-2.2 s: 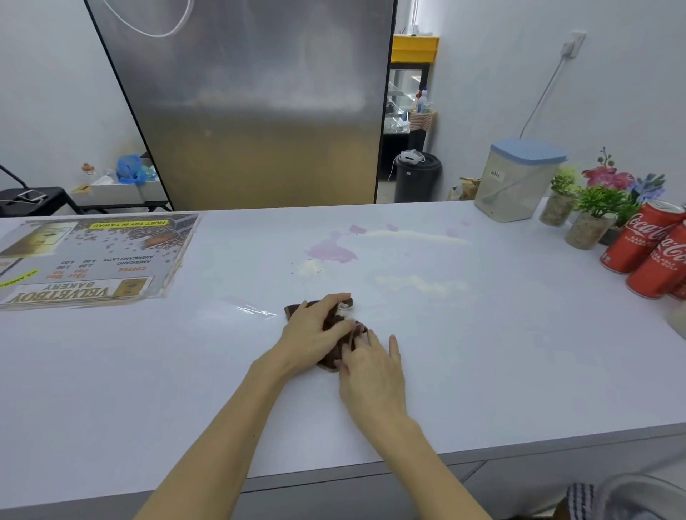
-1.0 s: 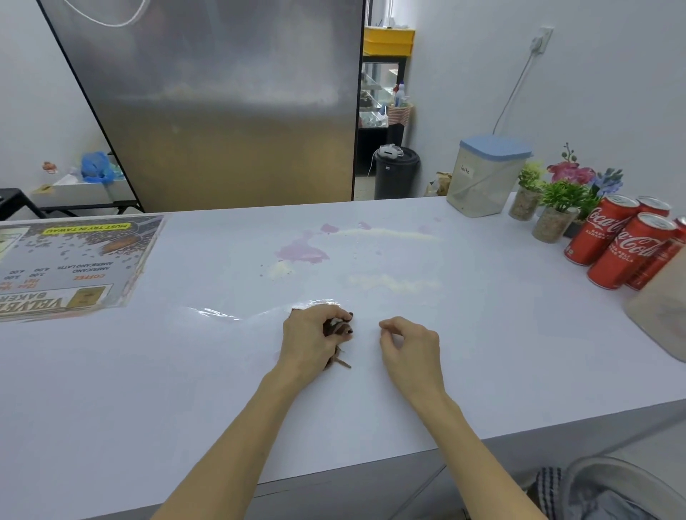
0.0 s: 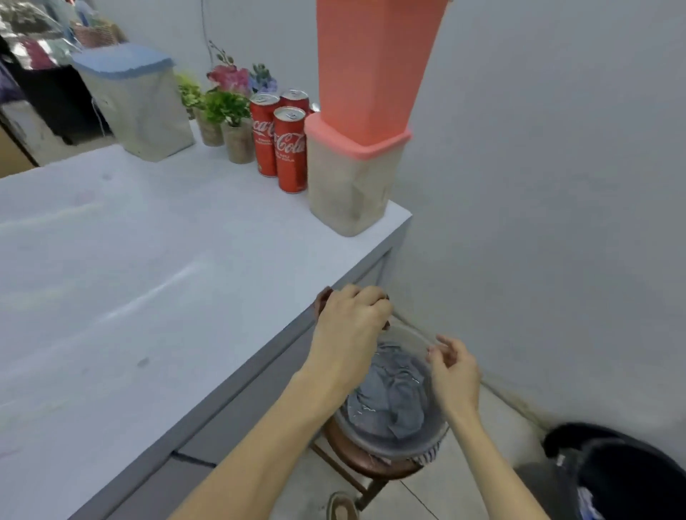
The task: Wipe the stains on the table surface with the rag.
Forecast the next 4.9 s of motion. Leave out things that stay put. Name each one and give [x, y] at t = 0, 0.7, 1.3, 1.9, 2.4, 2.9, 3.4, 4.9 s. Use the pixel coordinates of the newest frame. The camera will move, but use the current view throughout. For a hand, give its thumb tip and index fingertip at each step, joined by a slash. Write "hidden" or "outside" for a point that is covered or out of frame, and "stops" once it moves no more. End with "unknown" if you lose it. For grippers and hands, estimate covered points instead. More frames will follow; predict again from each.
dark brown rag: [332, 303] [345, 363] [358, 370] [378, 380] stops
gray cloth rag: [390, 395] [387, 385] [411, 392] [440, 345] [388, 387] [415, 373] [415, 344] [397, 350]
left hand: [360, 322]/[381, 319] [368, 364]/[379, 351] [398, 395]/[394, 354] [419, 368]/[405, 351] [385, 419]/[382, 419] [415, 410]/[415, 378] [427, 334]/[426, 338] [416, 343]/[401, 346]
right hand: [434, 349]/[433, 337] [397, 417]/[401, 395] [432, 406]/[436, 401] [456, 345]/[440, 342] [398, 411]/[395, 396] [419, 367]/[405, 367] [395, 388]/[402, 339] unknown

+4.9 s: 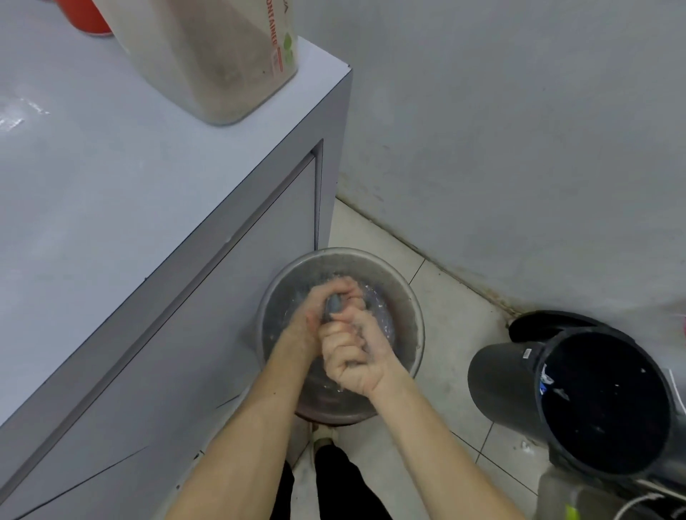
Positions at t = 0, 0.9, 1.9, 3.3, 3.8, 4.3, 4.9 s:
gray cloth rag: [336, 311] hidden [269, 292] outside outside outside outside
left hand: [369, 288]/[347, 293] [334, 307]/[334, 309] [168, 190]/[222, 270] unknown

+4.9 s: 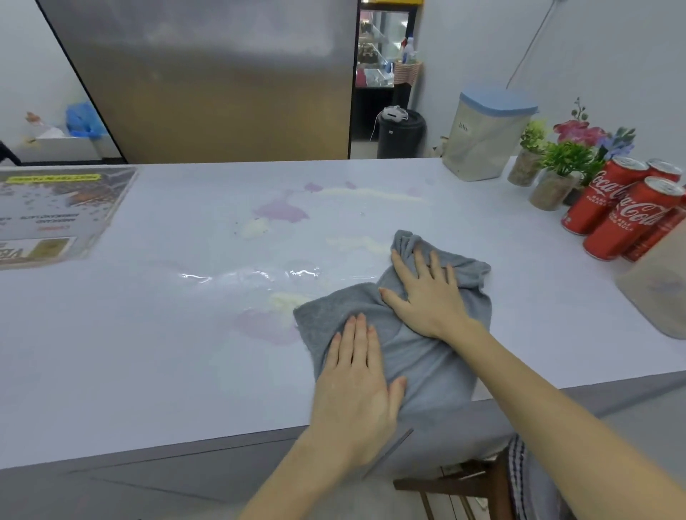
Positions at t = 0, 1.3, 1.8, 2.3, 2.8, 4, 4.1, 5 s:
gray cloth rag: [399, 327] [238, 301] [256, 254] [272, 245] [316, 225] [401, 196] [403, 192] [412, 230]
left hand: [400, 376]/[366, 337] [188, 269]/[110, 297] [238, 210]/[214, 191] [284, 200]/[253, 188] [326, 180]/[341, 178] [432, 180]/[423, 181] [432, 180]/[431, 181] [443, 232]/[450, 234]
right hand: [380, 288]/[396, 249] [241, 305]/[297, 256] [232, 267]/[298, 261] [241, 263]/[300, 259] [280, 246]/[314, 236] [486, 243]/[514, 236] stops

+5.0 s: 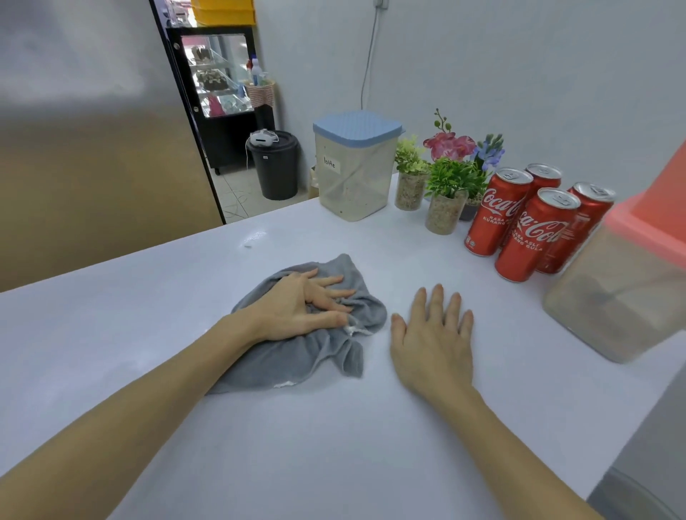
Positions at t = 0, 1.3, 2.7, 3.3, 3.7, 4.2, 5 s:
gray cloth rag: [305, 327] [375, 424] [188, 304] [203, 364] [243, 384] outside [499, 410]
left hand: [346, 317]/[355, 314] outside/[164, 458] outside outside outside outside outside
right hand: [399, 315]/[427, 288] [303, 408]/[391, 327] [161, 287]/[178, 308] [176, 370]/[153, 364] [190, 383]/[208, 360] outside [459, 407]/[450, 355]

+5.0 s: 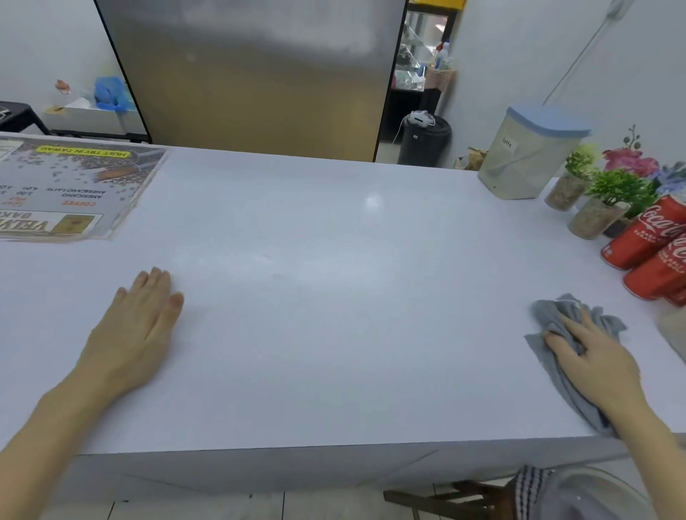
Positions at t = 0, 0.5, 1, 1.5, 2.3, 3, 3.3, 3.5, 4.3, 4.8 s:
gray cloth rag: [579, 354] [308, 295] [394, 342] [472, 361] [284, 374] [594, 364] [598, 325] [537, 267] [459, 339] [606, 357]
left hand: [178, 298]/[164, 274] [181, 293]/[174, 262] [189, 311]/[184, 277] [177, 315]/[182, 274] [229, 338]/[234, 299] [499, 343]/[456, 295] [456, 325]/[409, 282] [400, 317]/[350, 284] [396, 326]/[349, 285] [392, 325]/[346, 294]
right hand: [549, 331]/[551, 311] [286, 285]/[281, 275] [381, 343]/[357, 338] [433, 332]/[453, 334] [238, 402]/[236, 388] [581, 351]/[570, 326] [590, 308]/[582, 295] [532, 250]/[524, 251] [447, 341]/[432, 337] [591, 346]/[581, 325]

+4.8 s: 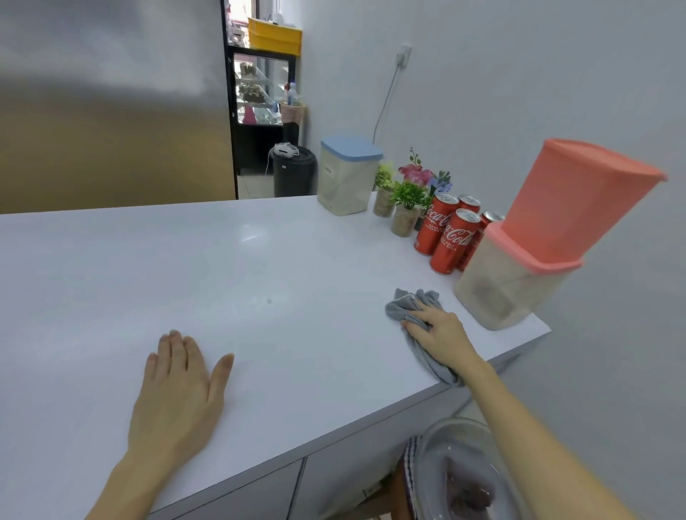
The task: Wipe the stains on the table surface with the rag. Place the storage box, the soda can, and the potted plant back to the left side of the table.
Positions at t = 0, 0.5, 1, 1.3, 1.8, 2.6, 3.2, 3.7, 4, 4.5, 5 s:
orange plastic storage box: [570, 201] [570, 201] [570, 201] [555, 206] [660, 192] [135, 101] [80, 151] [63, 193] [57, 194] stops
clear storage box with pink lid: [509, 279] [509, 279] [509, 279] [507, 288] [514, 280] [86, 224] outside outside outside stops
left hand: [222, 358]/[183, 340] [306, 331]/[291, 324] [570, 281]/[516, 217] [563, 284]/[517, 227] [553, 288]/[521, 234] [109, 206]/[12, 166] outside outside outside [307, 219]/[289, 199] [354, 203]/[314, 164]
right hand: [406, 322]/[398, 307] [444, 315]/[444, 293] [596, 173]/outside [560, 184]/[640, 157] outside [89, 76]/[187, 22] [58, 157]/[116, 96] [77, 209]/[105, 143] [97, 204]/[134, 137] [337, 158]/[372, 134] [333, 159]/[355, 143]

